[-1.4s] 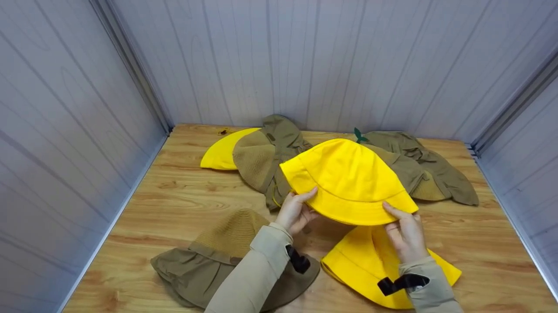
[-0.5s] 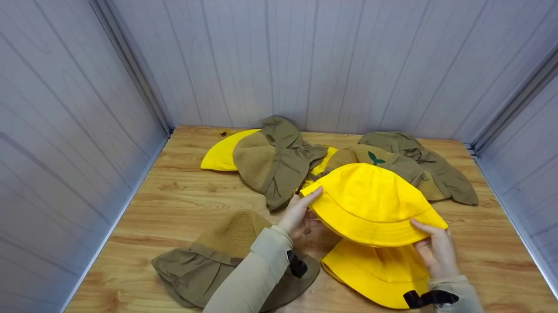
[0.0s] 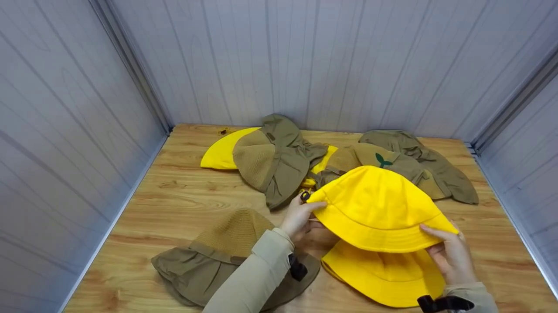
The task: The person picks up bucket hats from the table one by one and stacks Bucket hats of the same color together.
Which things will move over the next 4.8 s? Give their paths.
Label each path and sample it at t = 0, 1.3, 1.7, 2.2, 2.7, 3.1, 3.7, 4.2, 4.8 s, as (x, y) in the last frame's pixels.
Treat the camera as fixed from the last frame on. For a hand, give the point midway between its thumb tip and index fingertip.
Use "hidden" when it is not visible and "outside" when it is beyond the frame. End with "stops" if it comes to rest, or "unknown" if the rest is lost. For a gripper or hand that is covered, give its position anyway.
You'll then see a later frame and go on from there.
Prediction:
yellow bucket hat with green sprout: (381, 209) (397, 228) (411, 246) (410, 251) (392, 255) (386, 258) (387, 258) stops
left hand: (322, 197) (338, 215) (350, 231) (348, 237) (336, 240) (332, 247) (332, 245) (357, 246) (358, 254)

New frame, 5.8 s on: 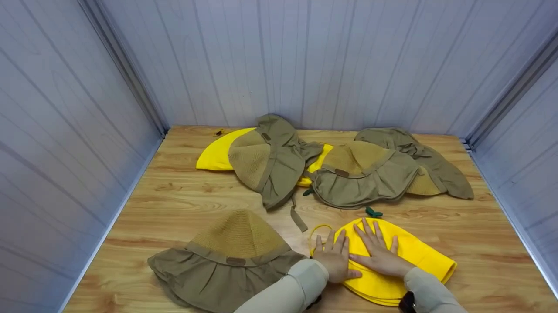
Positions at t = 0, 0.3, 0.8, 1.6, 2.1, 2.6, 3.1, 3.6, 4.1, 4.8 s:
khaki bucket hat with straw crown: (269, 161) (269, 161) (269, 161) (269, 161) (271, 159) (272, 158) (270, 156) (269, 156) (281, 161) (290, 156)
right hand: (349, 237) (349, 238) (349, 237) (349, 237) (349, 237) (348, 238) (344, 218) (309, 171) (298, 148) (302, 156)

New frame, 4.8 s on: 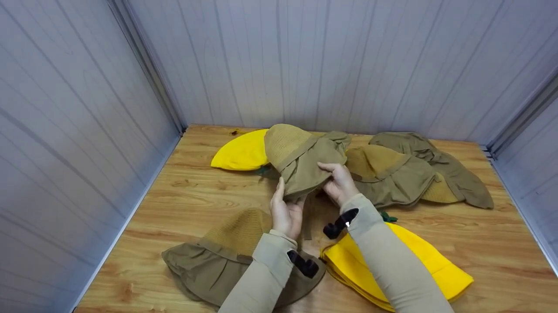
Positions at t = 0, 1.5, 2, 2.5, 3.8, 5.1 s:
khaki bucket hat with straw crown: (303, 157) (302, 160) (309, 158) (317, 157) (299, 156) (267, 194)
left hand: (282, 173) (278, 165) (270, 164) (276, 160) (280, 170) (192, 177)
right hand: (316, 158) (334, 159) (345, 162) (340, 166) (333, 178) (331, 191)

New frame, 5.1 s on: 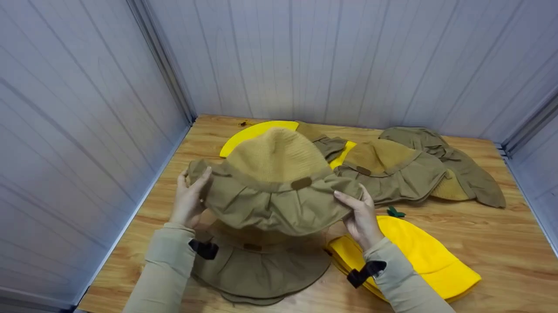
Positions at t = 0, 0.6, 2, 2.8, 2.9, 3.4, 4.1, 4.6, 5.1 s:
khaki bucket hat with straw crown: (275, 184) (254, 228) (253, 241) stops
left hand: (201, 165) (183, 207) (203, 201) (254, 219) (255, 220) unknown
right hand: (338, 184) (316, 227) (310, 228) (270, 248) (270, 251) (270, 254) (270, 251) (272, 244) (326, 194)

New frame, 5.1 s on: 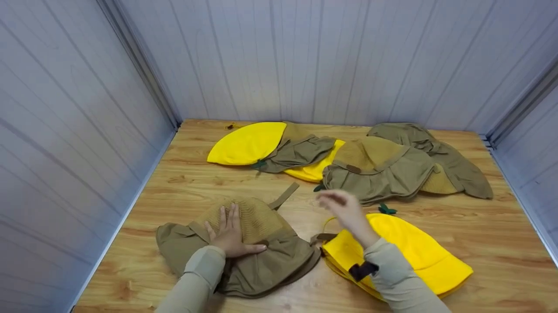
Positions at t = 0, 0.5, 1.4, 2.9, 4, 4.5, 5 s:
khaki bucket hat with straw crown and ribbon: (378, 170) (378, 170) (376, 170) (373, 156) (340, 162) (337, 163) (329, 174)
right hand: (317, 196) (394, 175) (390, 182) (373, 175) (345, 187) (341, 192) (361, 178)

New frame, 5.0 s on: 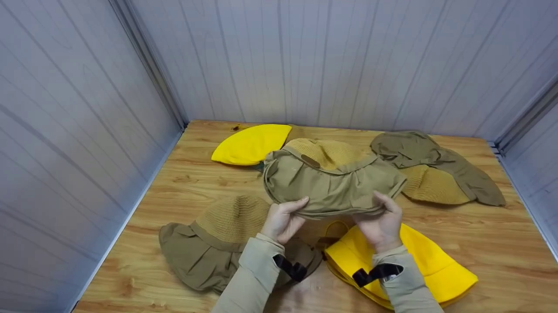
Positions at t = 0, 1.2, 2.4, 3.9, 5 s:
khaki bucket hat with straw crown and ribbon: (332, 177) (328, 203) (311, 206) (240, 237) (240, 242)
left hand: (307, 190) (297, 217) (272, 191) (199, 222) (190, 214)
right hand: (365, 182) (368, 186) (364, 174) (288, 218) (294, 217)

